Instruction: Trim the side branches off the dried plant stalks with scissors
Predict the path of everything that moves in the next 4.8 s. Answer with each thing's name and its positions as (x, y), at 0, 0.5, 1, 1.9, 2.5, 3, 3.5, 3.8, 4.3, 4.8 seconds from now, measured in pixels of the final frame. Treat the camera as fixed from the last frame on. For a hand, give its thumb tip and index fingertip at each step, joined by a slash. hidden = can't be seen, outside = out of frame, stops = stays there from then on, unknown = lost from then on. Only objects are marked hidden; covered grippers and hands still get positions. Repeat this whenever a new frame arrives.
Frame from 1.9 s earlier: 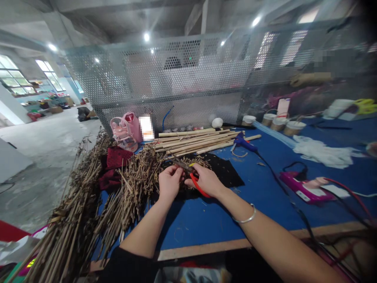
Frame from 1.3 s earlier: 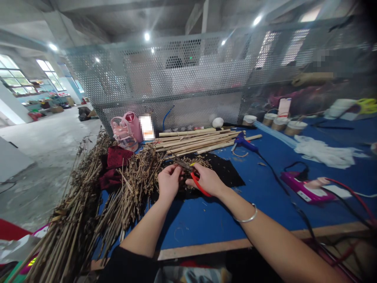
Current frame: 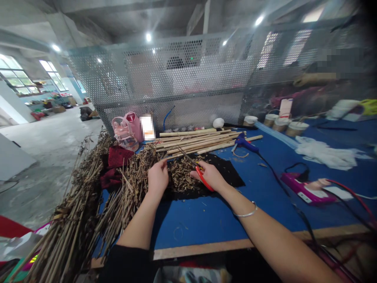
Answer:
red and yellow handled scissors: (197, 169) (198, 167) (197, 167) (206, 157) (211, 156) (216, 155) (218, 155) (223, 154) (216, 155) (217, 154)
thin dried plant stalk: hidden (156, 159) (161, 153) (183, 159) (194, 170) (197, 177) (197, 174) (207, 166) (201, 170) (208, 178)
left hand: (167, 165)/(168, 160) (159, 170)/(157, 167) (159, 160)/(159, 160) (176, 164)/(177, 162) (193, 176)/(193, 169) (194, 171)/(203, 178) (191, 170)/(193, 180) (177, 164)/(176, 157) (195, 178)/(198, 175) (196, 178)/(198, 168)
right hand: (191, 173)/(198, 173) (192, 173)/(198, 173) (191, 172)/(197, 173) (197, 164)/(200, 167) (200, 159)/(201, 161) (201, 160)/(207, 159) (203, 159)/(210, 159) (207, 156)/(213, 157) (203, 159)/(209, 159) (205, 160)/(209, 159)

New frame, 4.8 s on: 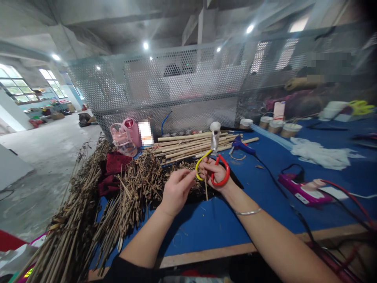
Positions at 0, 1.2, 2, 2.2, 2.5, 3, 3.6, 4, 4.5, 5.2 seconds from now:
red and yellow handled scissors: (214, 158) (194, 174) (196, 178) (198, 176) (196, 177) (194, 180) (193, 180) (192, 180) (191, 180) (189, 179)
thin dried plant stalk: (206, 182) (193, 197) (204, 214) (206, 216) (198, 207) (200, 211) (199, 210) (198, 210) (197, 210) (194, 207)
left hand: (193, 182)/(195, 172) (190, 177)/(187, 175) (191, 181)/(186, 177) (189, 179)/(186, 181) (187, 176)/(185, 179) (189, 177)/(185, 177) (187, 176)/(184, 177) (185, 175)/(183, 175) stops
right hand: (202, 164)/(206, 163) (186, 183)/(192, 178) (191, 187)/(194, 182) (192, 185)/(196, 180) (189, 187)/(195, 181) (188, 189)/(195, 183) (187, 189)/(193, 181) (187, 188)/(196, 183) (186, 187)/(195, 184) (184, 186)/(193, 182)

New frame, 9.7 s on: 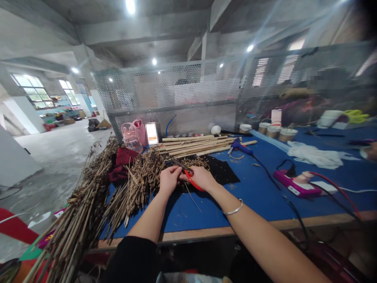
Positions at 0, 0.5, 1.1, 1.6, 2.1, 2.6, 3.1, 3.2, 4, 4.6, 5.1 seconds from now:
thin dried plant stalk: (189, 193) (190, 191) (188, 189) (188, 189) (187, 187) (186, 188) (186, 185) (186, 185) stops

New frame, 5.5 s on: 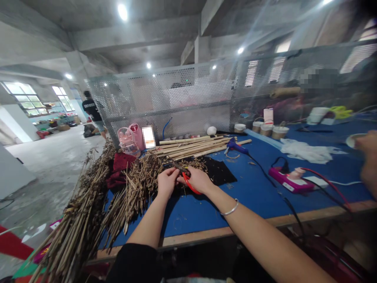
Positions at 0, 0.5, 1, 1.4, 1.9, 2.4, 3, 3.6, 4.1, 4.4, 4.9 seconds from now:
thin dried plant stalk: (182, 182) (182, 181) (179, 178) (178, 177) stops

